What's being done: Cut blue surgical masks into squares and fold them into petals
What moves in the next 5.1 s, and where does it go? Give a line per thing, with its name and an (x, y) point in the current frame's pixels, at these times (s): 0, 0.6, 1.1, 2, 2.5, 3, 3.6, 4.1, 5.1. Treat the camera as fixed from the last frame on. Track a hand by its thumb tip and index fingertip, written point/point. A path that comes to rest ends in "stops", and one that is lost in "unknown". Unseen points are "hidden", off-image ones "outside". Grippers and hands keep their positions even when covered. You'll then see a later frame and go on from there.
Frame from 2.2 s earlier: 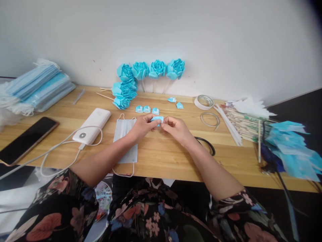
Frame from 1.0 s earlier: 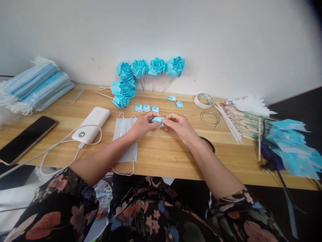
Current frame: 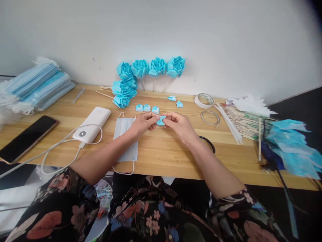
blue mask fabric petal: (161, 120) (160, 117) (159, 117) (159, 118) (158, 116) (159, 116) (158, 116) (160, 118) (157, 114)
right hand: (162, 120)/(161, 117) (163, 119)/(162, 116) (161, 121)/(160, 117) (165, 117)/(165, 121) (163, 120)/(163, 122) (162, 120)/(164, 123) (164, 118)/(164, 120) (162, 120)/(166, 124) (204, 117)/(200, 114)

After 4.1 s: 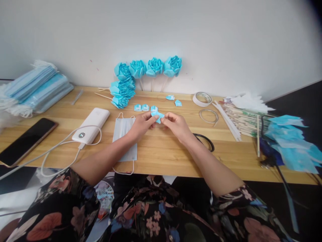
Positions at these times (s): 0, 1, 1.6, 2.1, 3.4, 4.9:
right hand: (160, 119)/(164, 123) (202, 115)/(198, 112) (191, 134)/(188, 133) (186, 132)/(184, 132) (167, 120)/(164, 123) (163, 124)/(157, 121)

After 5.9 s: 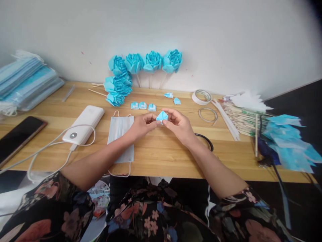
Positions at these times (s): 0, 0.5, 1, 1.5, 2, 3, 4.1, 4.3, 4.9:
left hand: (162, 122)/(157, 125) (161, 121)/(156, 123) (161, 124)/(154, 127) (158, 121)/(153, 124) (159, 122)/(153, 125) (162, 121)/(157, 129) stops
right hand: (162, 121)/(160, 110) (165, 118)/(162, 109) (165, 117)/(162, 111) (186, 115)/(182, 111) (180, 126)/(178, 128) (171, 117)/(167, 119) (170, 119)/(165, 121) (169, 120)/(164, 120) (174, 116)/(167, 111)

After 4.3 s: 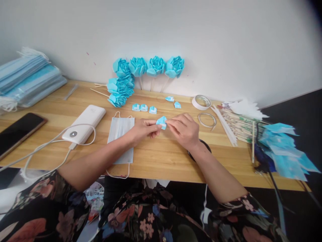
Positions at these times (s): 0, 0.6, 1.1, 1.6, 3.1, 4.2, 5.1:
left hand: (164, 126)/(157, 134) (163, 124)/(157, 133) (164, 127)/(157, 133) (162, 126)/(159, 129) (161, 122)/(155, 127) (165, 127)/(158, 129) (163, 127)/(157, 131)
right hand: (169, 123)/(165, 123) (174, 120)/(168, 114) (166, 127)/(162, 116) (168, 124)/(165, 112) (169, 124)/(168, 111) (167, 124)/(163, 125) (166, 125)/(163, 126)

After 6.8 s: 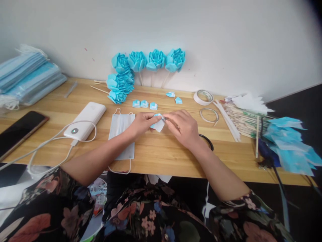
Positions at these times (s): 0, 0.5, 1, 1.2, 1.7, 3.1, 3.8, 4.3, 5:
blue mask fabric petal: (158, 123) (159, 120) (160, 124) (161, 128) (159, 119) (161, 117) (163, 117) (164, 116) (165, 117)
left hand: (164, 117)/(159, 125) (162, 114)/(162, 121) (161, 111)/(163, 121) (164, 118)/(158, 124) (157, 110)/(157, 115) (161, 115)/(161, 115) (164, 118)/(164, 117) (164, 121)/(161, 125) (164, 116)/(161, 124)
right hand: (167, 121)/(161, 117) (165, 123)/(164, 109) (169, 120)/(168, 120) (168, 123)/(166, 122) (169, 124)/(162, 119) (164, 122)/(160, 123) (165, 119)/(167, 120) (167, 118)/(169, 119) (167, 118)/(167, 109)

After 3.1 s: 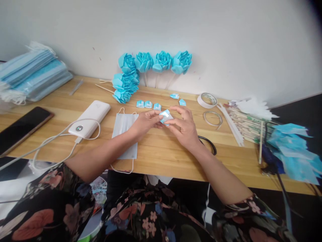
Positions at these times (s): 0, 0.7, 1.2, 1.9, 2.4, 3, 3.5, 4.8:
left hand: (165, 116)/(165, 116) (169, 119)/(168, 118) (169, 123)/(165, 126) (169, 118)/(165, 125) (166, 119)/(162, 124) (167, 120)/(161, 125) (169, 121)/(162, 125) (168, 120)/(164, 123)
right hand: (168, 124)/(164, 124) (170, 120)/(171, 122) (171, 119)/(173, 121) (172, 119)/(172, 110) (176, 118)/(173, 111) (171, 121)/(169, 123) (169, 121)/(172, 124) (168, 123)/(165, 117)

